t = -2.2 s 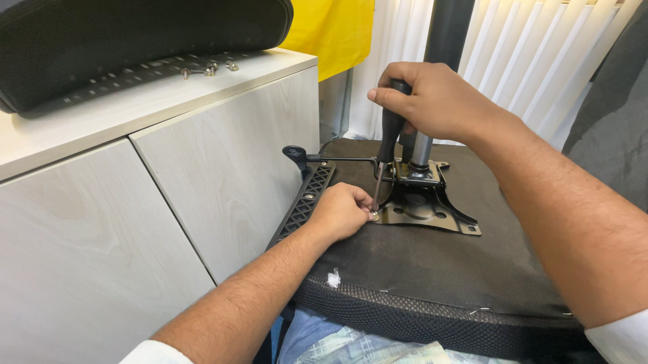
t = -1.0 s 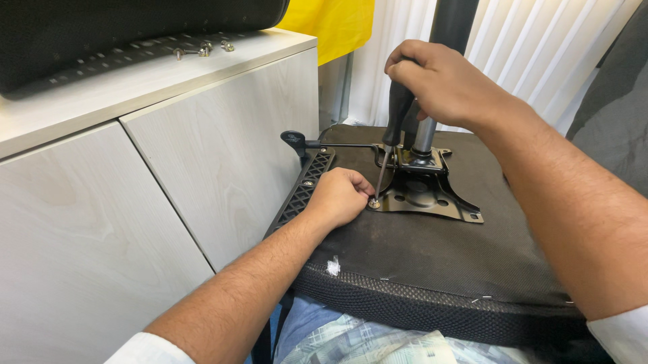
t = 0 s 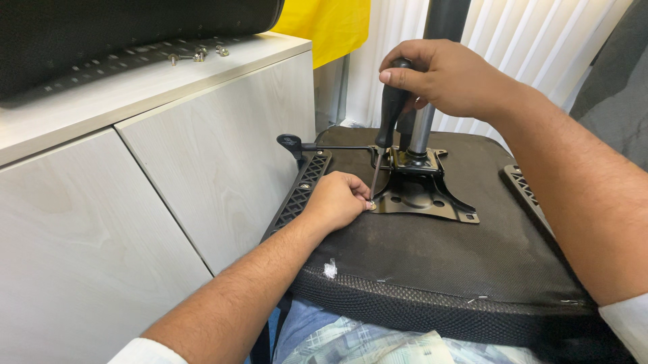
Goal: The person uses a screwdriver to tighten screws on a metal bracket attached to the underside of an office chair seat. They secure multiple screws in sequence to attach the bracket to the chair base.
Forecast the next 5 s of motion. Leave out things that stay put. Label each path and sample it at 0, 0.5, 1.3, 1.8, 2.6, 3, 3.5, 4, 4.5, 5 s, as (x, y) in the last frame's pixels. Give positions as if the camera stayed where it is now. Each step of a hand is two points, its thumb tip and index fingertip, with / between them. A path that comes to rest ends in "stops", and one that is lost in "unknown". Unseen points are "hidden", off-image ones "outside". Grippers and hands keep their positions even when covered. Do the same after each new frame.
right hand: (390, 76)/(388, 74) (385, 74)/(385, 70) (386, 73)/(375, 71) (388, 70)/(375, 76) (385, 78)/(406, 84) (394, 71)/(387, 70) (388, 73)/(379, 60) (390, 77)/(371, 64) (388, 71)/(374, 60) (390, 68)/(374, 59)

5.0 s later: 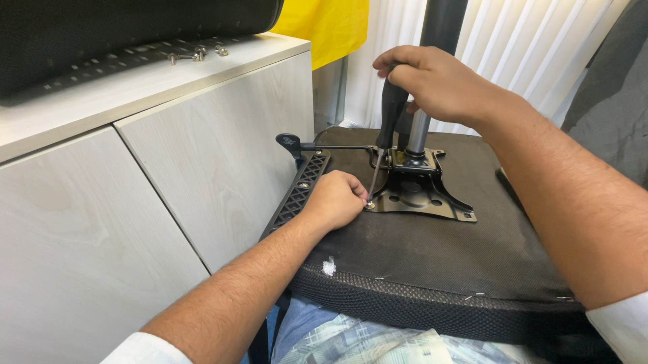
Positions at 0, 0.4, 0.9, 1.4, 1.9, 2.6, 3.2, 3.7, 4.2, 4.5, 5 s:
right hand: (388, 68)/(372, 59) (382, 74)/(389, 78) (378, 61)/(392, 77) (384, 78)/(404, 79) (398, 82)/(408, 82) (392, 75)/(389, 74) (393, 72)/(382, 71) (383, 89)/(369, 54) (377, 82)/(361, 60) (377, 83)/(381, 80) (375, 82)/(382, 87)

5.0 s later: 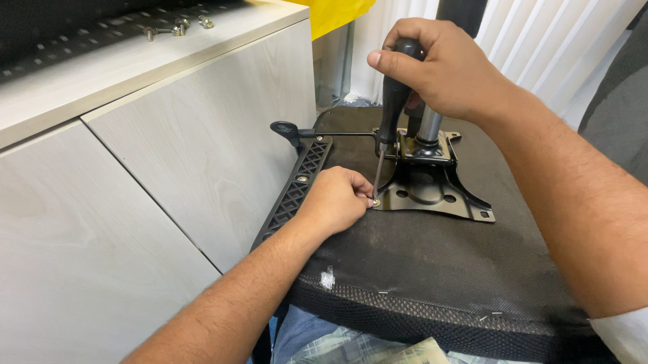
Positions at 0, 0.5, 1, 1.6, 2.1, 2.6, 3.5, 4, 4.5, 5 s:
left hand: (371, 201)/(372, 196) (374, 198)/(375, 183) (375, 198)/(371, 196) (373, 196)/(372, 196) (373, 198)/(371, 195) (373, 198)/(370, 196) (374, 198)/(372, 198) (376, 201)/(368, 200) (376, 200)/(370, 200) (377, 202)/(372, 185)
right hand: (382, 63)/(391, 68) (387, 54)/(370, 41) (408, 41)/(382, 33) (399, 51)/(385, 35) (387, 48)/(371, 44) (396, 49)/(374, 44) (380, 59)/(389, 65) (383, 56)/(387, 66) (379, 63)/(377, 59) (391, 64)/(371, 46)

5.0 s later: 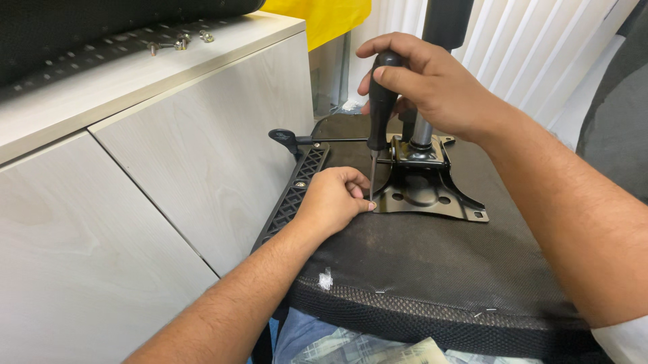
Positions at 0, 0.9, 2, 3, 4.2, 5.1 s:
left hand: (373, 207)/(368, 191) (366, 203)/(366, 203) (379, 167)/(384, 167) (383, 181)/(385, 185) (379, 180)/(386, 181) (373, 210)/(366, 205)
right hand: (380, 74)/(361, 58) (361, 84)/(371, 76) (376, 91)/(367, 67) (379, 84)/(366, 33) (369, 74)/(368, 54) (370, 87)/(367, 66)

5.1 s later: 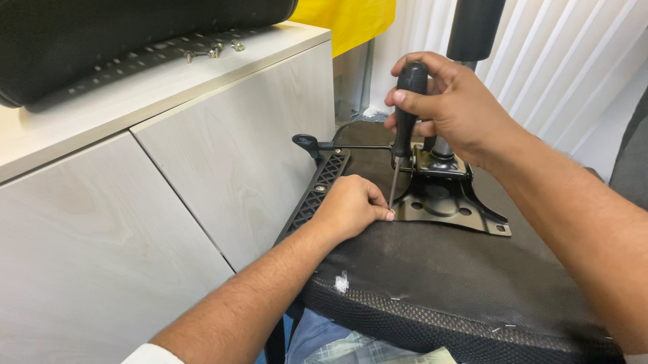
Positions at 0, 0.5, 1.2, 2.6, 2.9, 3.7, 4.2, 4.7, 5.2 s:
black-handled flathead screwdriver: (403, 140) (397, 142) (402, 145) (453, 168) (428, 198) (374, 157) (373, 156) (461, 186) (547, 217)
silver screw: (188, 57) (188, 57) (188, 57) (188, 57) (188, 57) hidden hidden (252, 55) (462, 157)
left hand: (393, 217)/(386, 212) (394, 214)/(384, 210) (395, 214)/(384, 212) (385, 212)/(378, 208) (324, 112)/(314, 111) (199, 57)/(194, 50) (193, 65)/(185, 60) (251, 57)/(249, 64) (449, 156)/(451, 164)
right hand: (397, 97)/(394, 77) (390, 101)/(380, 84) (392, 97)/(392, 88) (442, 93)/(436, 94) (386, 143)/(386, 150) (343, 90)/(332, 105) (342, 80)/(326, 100) (384, 121)/(392, 127) (470, 145)/(465, 157)

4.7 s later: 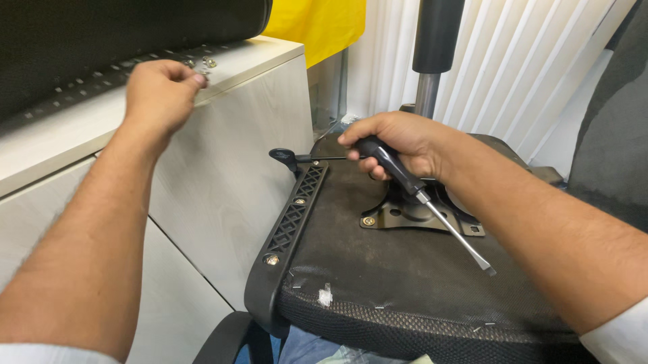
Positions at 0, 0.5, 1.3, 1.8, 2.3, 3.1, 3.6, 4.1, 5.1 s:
black-handled flathead screwdriver: (421, 196) (504, 219) (526, 215) (569, 241) (560, 249) (565, 256) (535, 210) (505, 145) (500, 142)
silver screw: (204, 78) (421, 169) (450, 170) (467, 216) stops
left hand: (202, 80)/(201, 87) (410, 165)/(413, 173) (444, 207)/(449, 193) (456, 239)/(461, 218) (455, 239)/(460, 220) (461, 233)/(455, 223) (463, 232)/(450, 223) (465, 230)/(455, 224) (467, 232)/(456, 222)
right hand: (341, 137)/(351, 142) (428, 154)/(425, 166) (453, 153)/(448, 160) (473, 207)/(471, 210) (472, 215)/(468, 216) (467, 217)/(475, 224) (516, 141)/(502, 137) (548, 82)/(539, 63) (531, 79)/(531, 55)

